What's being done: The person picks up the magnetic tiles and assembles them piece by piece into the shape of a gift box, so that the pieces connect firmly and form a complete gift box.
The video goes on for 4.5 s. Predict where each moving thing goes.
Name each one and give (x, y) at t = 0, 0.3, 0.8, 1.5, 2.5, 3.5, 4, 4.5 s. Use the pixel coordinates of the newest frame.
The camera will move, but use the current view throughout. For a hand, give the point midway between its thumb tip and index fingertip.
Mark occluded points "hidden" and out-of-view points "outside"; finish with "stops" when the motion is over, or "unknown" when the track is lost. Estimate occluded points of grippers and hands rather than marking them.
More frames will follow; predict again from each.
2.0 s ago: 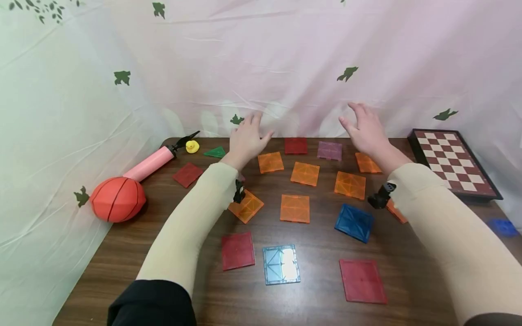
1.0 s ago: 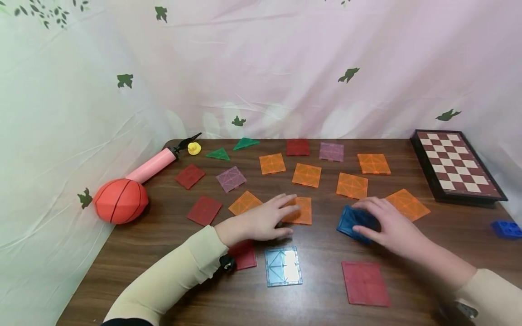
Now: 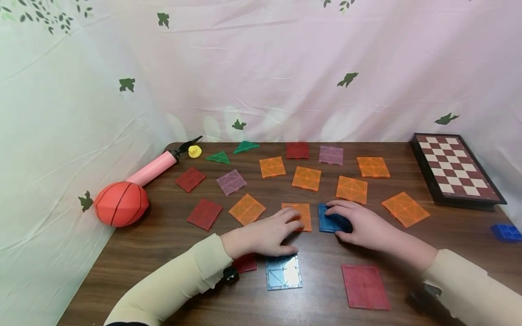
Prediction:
orange square tile: (307, 178) (307, 178) (307, 178) (306, 178) (322, 189) stops
orange square tile: (272, 167) (272, 167) (272, 167) (272, 167) (272, 167) (272, 167) (274, 167) (281, 176)
left hand: (306, 240) (306, 240) (308, 241) (309, 241) (310, 240) (310, 239) (280, 172) (287, 190)
right hand: (336, 226) (330, 224) (327, 222) (310, 189) (333, 202) (328, 214) (327, 219) (328, 219)

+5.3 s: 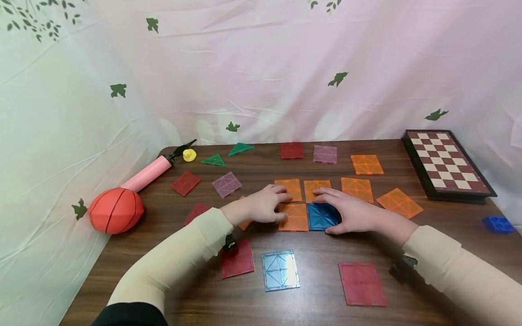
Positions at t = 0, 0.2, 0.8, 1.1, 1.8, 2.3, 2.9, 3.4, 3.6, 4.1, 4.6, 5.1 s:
orange square tile: (357, 189) (357, 189) (354, 189) (354, 194) (352, 210) (349, 203) (344, 192) stops
orange square tile: (400, 204) (400, 204) (400, 204) (400, 204) (400, 204) (400, 204) (400, 204) (397, 205) (400, 212) (380, 224) (355, 220) (349, 217)
left hand: (294, 208) (297, 210) (308, 217) stops
right hand: (322, 218) (321, 217) (340, 199) (354, 201) (353, 220) (350, 211) (345, 199) (383, 204) (392, 213) (376, 228) (353, 224) (339, 220)

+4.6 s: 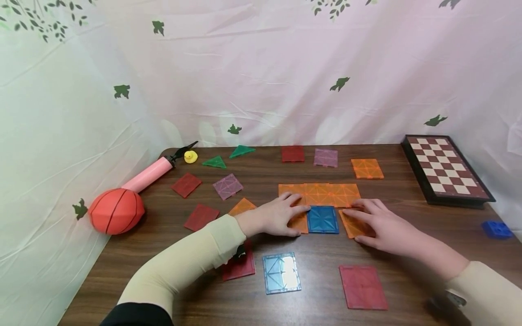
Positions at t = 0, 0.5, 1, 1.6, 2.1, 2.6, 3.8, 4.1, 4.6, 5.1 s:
dark blue square tile: (323, 219) (323, 219) (323, 219) (323, 219) (323, 219) (323, 219) (323, 219) (320, 218) (310, 217) (309, 217)
orange square tile: (294, 219) (294, 219) (294, 219) (294, 219) (294, 219) (294, 219) (294, 219) (290, 218) (282, 217) (281, 217)
orange square tile: (319, 195) (319, 195) (319, 195) (319, 195) (319, 195) (319, 195) (319, 195) (316, 193) (308, 192) (306, 193)
orange square tile: (292, 194) (292, 194) (292, 194) (292, 194) (292, 194) (292, 194) (292, 194) (290, 194) (282, 192) (280, 193)
orange square tile: (346, 195) (346, 195) (346, 195) (346, 195) (346, 195) (346, 195) (346, 195) (343, 193) (335, 192) (333, 194)
orange square tile: (356, 223) (351, 220) (350, 219) (350, 219) (350, 219) (350, 219) (350, 219) (347, 219) (338, 217) (338, 218)
orange square tile: (244, 210) (244, 210) (245, 213) (252, 213) (262, 217) (264, 219) (264, 219) (262, 219) (256, 217) hidden
purple square tile: (228, 187) (228, 187) (228, 187) (228, 187) (228, 187) (228, 185) (263, 189) (264, 194) (257, 192) (255, 192)
right hand: (354, 227) (340, 222) (335, 221) unknown

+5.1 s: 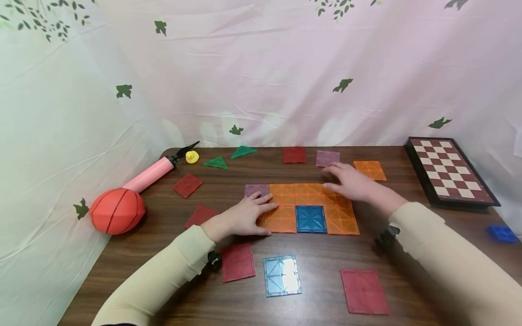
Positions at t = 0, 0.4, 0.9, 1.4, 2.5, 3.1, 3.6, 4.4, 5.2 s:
purple square tile: (328, 158) (325, 161) (312, 170) (306, 173) hidden (306, 174) stops
red square tile: (294, 155) (294, 155) (294, 155) (294, 155) (280, 165) (282, 174) stops
light blue square tile: (282, 275) (282, 275) (282, 275) (282, 275) (282, 275) (282, 275) (282, 275) (295, 265) (315, 250)
left hand: (279, 220) (279, 220) (279, 220) (279, 220) (280, 220) (279, 220) (281, 224) (300, 290) (322, 272)
right hand: (329, 179) (325, 172) (314, 182) (309, 183) (291, 176) (296, 187) (322, 205) unknown

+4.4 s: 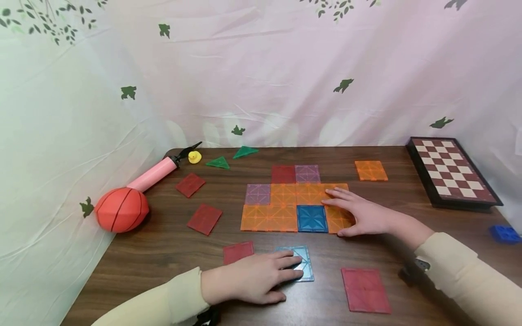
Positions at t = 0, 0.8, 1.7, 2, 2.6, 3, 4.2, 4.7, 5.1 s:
orange square tile: (337, 193) (337, 193) (337, 193) (337, 193) (337, 193) (336, 195) (328, 187) stops
orange square tile: (341, 219) (341, 219) (341, 219) (341, 219) (341, 219) (342, 220) (334, 210) (330, 209) (330, 208)
light blue square tile: (295, 264) (315, 249) (315, 249) (315, 249) (315, 249) (315, 249) (318, 243) (317, 229) (317, 227)
red square tile: (239, 256) (239, 256) (249, 256) (270, 255) (282, 248) (290, 252) hidden hidden (281, 226)
left hand: (301, 288) (322, 271) (253, 269) (274, 266) (288, 260) (311, 250) (314, 249) (318, 237) (319, 241)

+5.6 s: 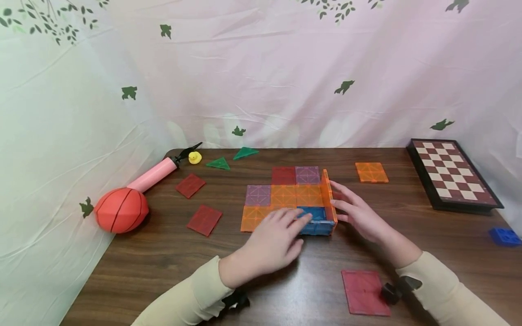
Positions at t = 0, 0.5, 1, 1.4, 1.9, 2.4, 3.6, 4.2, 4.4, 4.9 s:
dark blue square tile: (313, 216) (313, 216) (313, 216) (313, 216) (313, 216) (313, 216) (284, 220) (282, 217) stops
orange square tile: (283, 216) (283, 216) (283, 216) (283, 216) (283, 216) (283, 216) (279, 200) (281, 198) stops
orange square tile: (309, 196) (309, 196) (309, 196) (309, 196) (309, 196) (309, 196) (310, 214) stops
orange square tile: (283, 196) (283, 196) (283, 196) (283, 196) (283, 196) (283, 196) (302, 194) (306, 195) (305, 195) (309, 198)
orange square tile: (325, 187) (326, 187) (326, 187) (326, 188) (326, 187) (325, 187) (319, 226) (318, 229) stops
orange square tile: (330, 209) (331, 209) (331, 209) (331, 209) (331, 209) (331, 209) (288, 234) (284, 233) stops
orange square tile: (254, 218) (254, 218) (254, 218) (258, 214) (265, 211) (266, 209) (272, 183) (277, 179) (276, 180) (281, 178)
purple square tile: (258, 195) (258, 195) (258, 194) (260, 190) (267, 188) (268, 187) (297, 176) (302, 177) (302, 176) (308, 178)
purple square tile: (308, 175) (308, 175) (308, 175) (308, 175) (308, 175) (308, 175) (336, 209) (342, 217) stops
red square tile: (284, 176) (284, 176) (284, 176) (284, 176) (284, 176) (284, 176) (327, 189) (331, 193) stops
light blue square tile: (316, 228) (315, 228) (315, 228) (315, 228) (315, 228) (315, 228) (268, 222) (266, 217) stops
red square tile: (282, 227) (283, 227) (283, 227) (283, 227) (283, 227) (283, 227) (261, 197) (264, 194) (264, 193) (268, 191)
left hand: (310, 228) (248, 192) (247, 193) (252, 192) (270, 199) (270, 209) (266, 179) (266, 189) (268, 195) (271, 192)
right hand: (336, 190) (336, 190) (336, 190) (336, 190) (336, 191) (340, 175) (350, 220) (358, 198) (357, 199) (355, 194)

